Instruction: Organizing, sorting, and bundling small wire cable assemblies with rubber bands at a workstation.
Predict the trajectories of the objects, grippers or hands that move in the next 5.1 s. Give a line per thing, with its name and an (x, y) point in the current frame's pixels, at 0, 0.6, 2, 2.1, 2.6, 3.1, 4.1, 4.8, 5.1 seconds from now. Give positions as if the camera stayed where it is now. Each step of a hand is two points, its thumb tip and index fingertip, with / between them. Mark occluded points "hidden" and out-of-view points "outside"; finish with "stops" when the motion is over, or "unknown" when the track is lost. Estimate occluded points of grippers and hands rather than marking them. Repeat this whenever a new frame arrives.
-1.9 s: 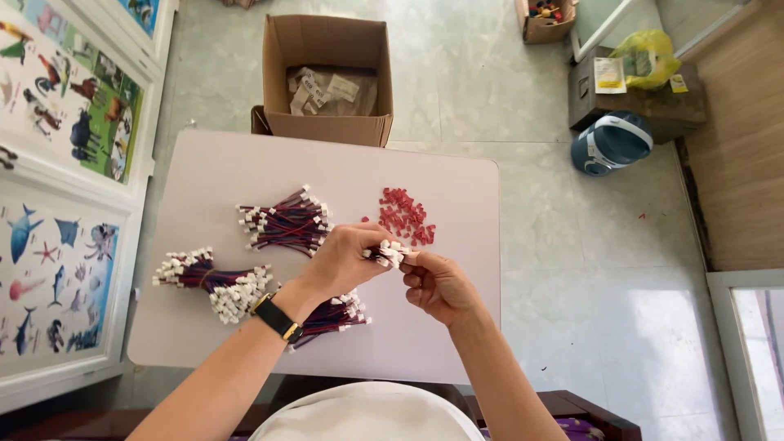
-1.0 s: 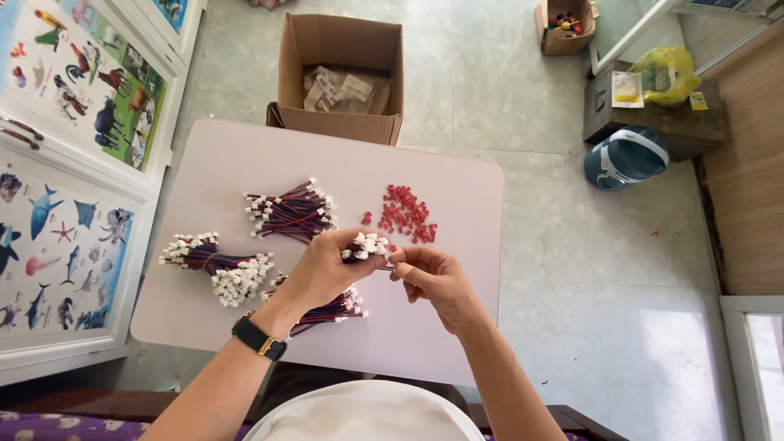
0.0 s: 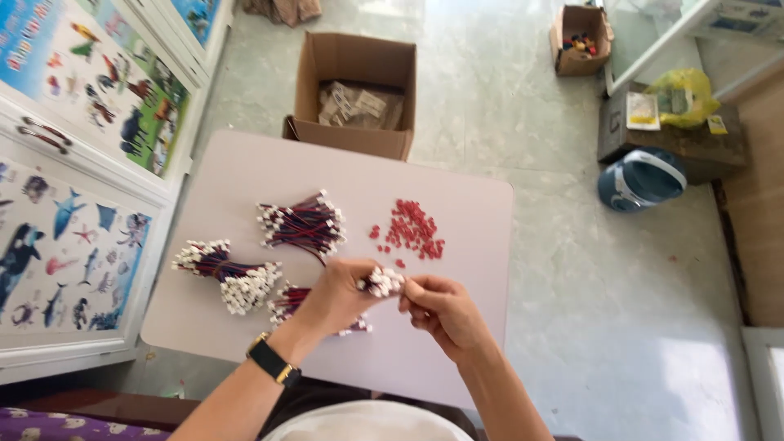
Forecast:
bunch of wire cables with white connectors: (380, 283) (318, 233) (387, 254) (388, 241) (405, 265) (390, 236) (398, 295) (375, 269) (342, 221)
single red and blue wire cable: hidden hidden (408, 288) (405, 277) (416, 275) (405, 269) (409, 307) hidden hidden
left hand: (396, 290)/(397, 282) (324, 250)/(315, 240) (377, 255)/(376, 244) (385, 252)/(381, 242) (408, 275)/(413, 263) (405, 250)/(398, 246) (405, 310)/(406, 303) (371, 277)/(376, 270) (342, 235)/(330, 224)
right hand: (409, 281)/(402, 289) (441, 268)/(430, 268) (433, 271)/(422, 272) (432, 270)/(421, 269) (419, 275)/(427, 254) (421, 271)/(415, 266) (420, 305)/(419, 296) (420, 307)/(409, 306) (460, 296)/(450, 289)

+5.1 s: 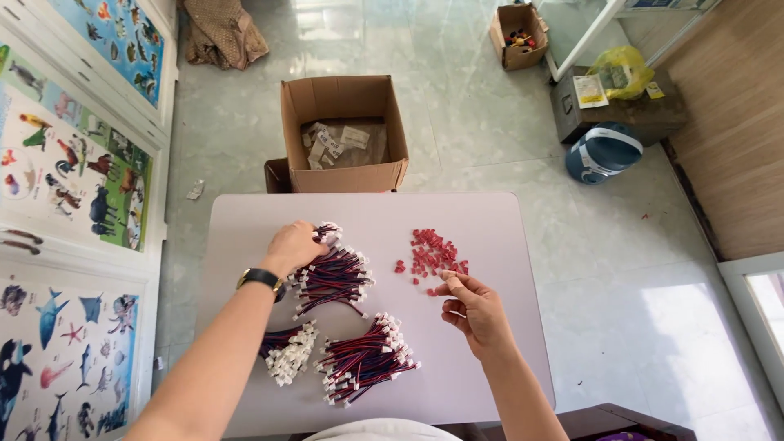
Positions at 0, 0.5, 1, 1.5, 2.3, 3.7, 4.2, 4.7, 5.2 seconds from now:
bunch of wire cables with white connectors: (325, 234) (351, 250) (384, 235) (389, 243) (382, 243) (389, 252) (395, 265) (334, 226) (355, 256)
single red and blue wire cable: hidden (359, 282) (400, 305) (385, 302) (381, 283) (403, 272) hidden hidden hidden
left hand: (327, 247)/(314, 239) (354, 268)/(354, 257) (377, 243)/(371, 234) (380, 253)/(371, 244) (384, 259)/(374, 250) (401, 272)/(402, 263) (396, 272)/(401, 261) (340, 237)/(328, 227) (360, 270)/(358, 258)
right hand: (448, 278)/(439, 273) (378, 287)/(372, 287) (443, 296)/(429, 297) (414, 281)/(406, 288) (410, 274)/(404, 279) (418, 266)/(413, 264) (415, 263)/(408, 264) (387, 276)/(381, 280) (383, 269)/(377, 262)

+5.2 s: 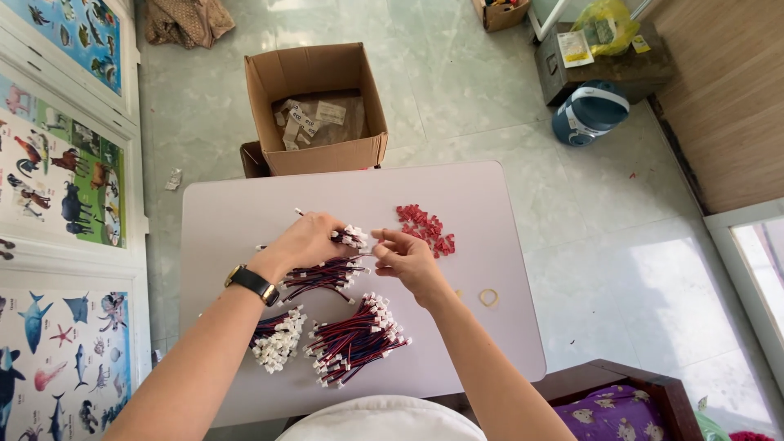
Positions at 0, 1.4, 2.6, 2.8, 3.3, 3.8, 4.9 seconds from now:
bunch of wire cables with white connectors: (349, 236) (370, 228) (367, 232) (366, 231) (387, 227) (382, 235) (372, 232)
single red and blue wire cable: (359, 256) (375, 254) (384, 245) hidden hidden hidden hidden
single red and blue wire cable: hidden hidden hidden hidden (366, 273) (385, 253) (386, 245)
left hand: (355, 250)/(352, 239) (388, 244)/(383, 235) (382, 243)/(379, 232) (372, 240)/(373, 230) (374, 240)/(368, 230) (384, 246)/(386, 234) (382, 243)/(381, 235)
right hand: (378, 247)/(372, 241) (397, 240)/(393, 245) (393, 234)/(391, 240) (387, 243)/(384, 249) (389, 278)/(389, 271) (398, 242)/(393, 248) (395, 237)/(389, 247)

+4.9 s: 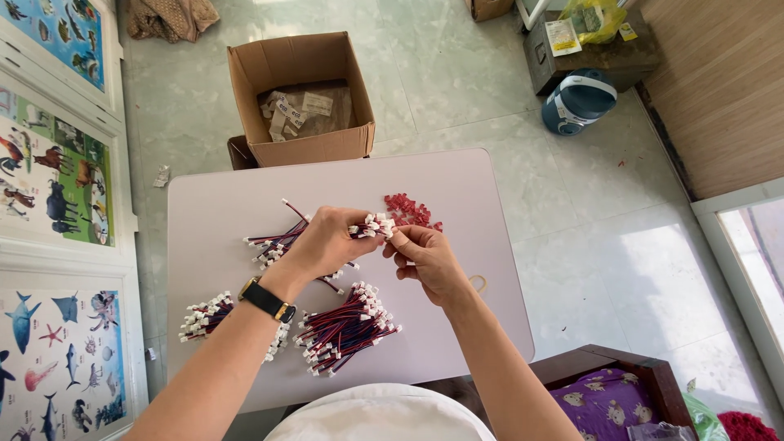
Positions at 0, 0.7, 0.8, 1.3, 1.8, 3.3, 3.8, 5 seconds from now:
bunch of wire cables with white connectors: (372, 227) (352, 216) (340, 212) (387, 227) (370, 232) (338, 184) (406, 163) (414, 179)
single red and blue wire cable: hidden hidden hidden (361, 267) (383, 251) (355, 245) (400, 206) (430, 200)
left hand: (382, 238)/(381, 229) (368, 227)/(362, 218) (358, 223)/(351, 218) (375, 236)/(370, 224) (382, 248)/(381, 236) (346, 204)/(340, 194) (392, 173)/(389, 159) (423, 210)/(426, 200)
right hand: (395, 232)/(389, 241) (377, 238)/(376, 242) (370, 253)/(375, 251) (379, 269)/(379, 263) (393, 240)/(392, 249) (385, 229)/(379, 236) (437, 192)/(428, 198) (436, 206)/(423, 210)

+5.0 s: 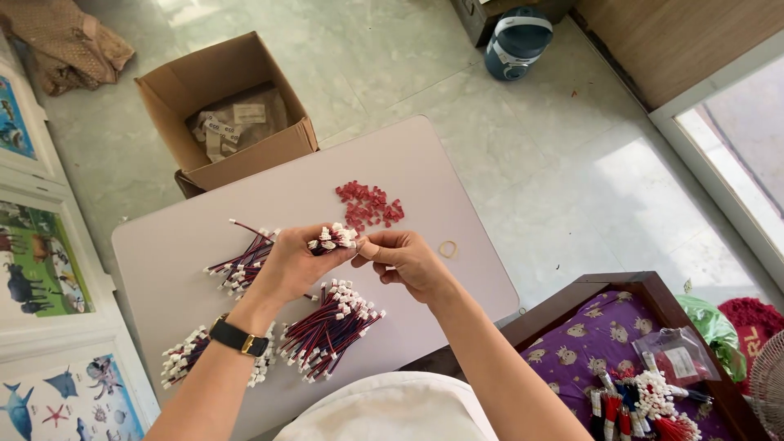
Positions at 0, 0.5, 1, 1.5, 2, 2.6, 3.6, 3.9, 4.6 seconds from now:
bunch of wire cables with white connectors: (332, 239) (340, 394) outside (345, 393) (364, 401) (390, 360) (366, 389) (375, 386) (356, 374)
single red and blue wire cable: (356, 249) (367, 389) hidden hidden hidden hidden hidden hidden hidden
single red and blue wire cable: hidden hidden hidden hidden hidden (400, 416) (388, 406) (393, 412) (396, 397)
left hand: (350, 261)/(351, 251) (361, 399)/(358, 388) outside (361, 409)/(348, 397) (378, 413)/(370, 399) (383, 375)/(375, 370) (394, 388)/(390, 377) (393, 394)/(388, 380) (372, 384)/(370, 370)
right hand: (362, 252)/(356, 259) (366, 382)/(368, 393) outside (444, 367)/(438, 368) (389, 403)/(386, 400) (427, 406)/(426, 401) (403, 369)/(403, 375) (404, 379)/(399, 375) (409, 381)/(408, 384)

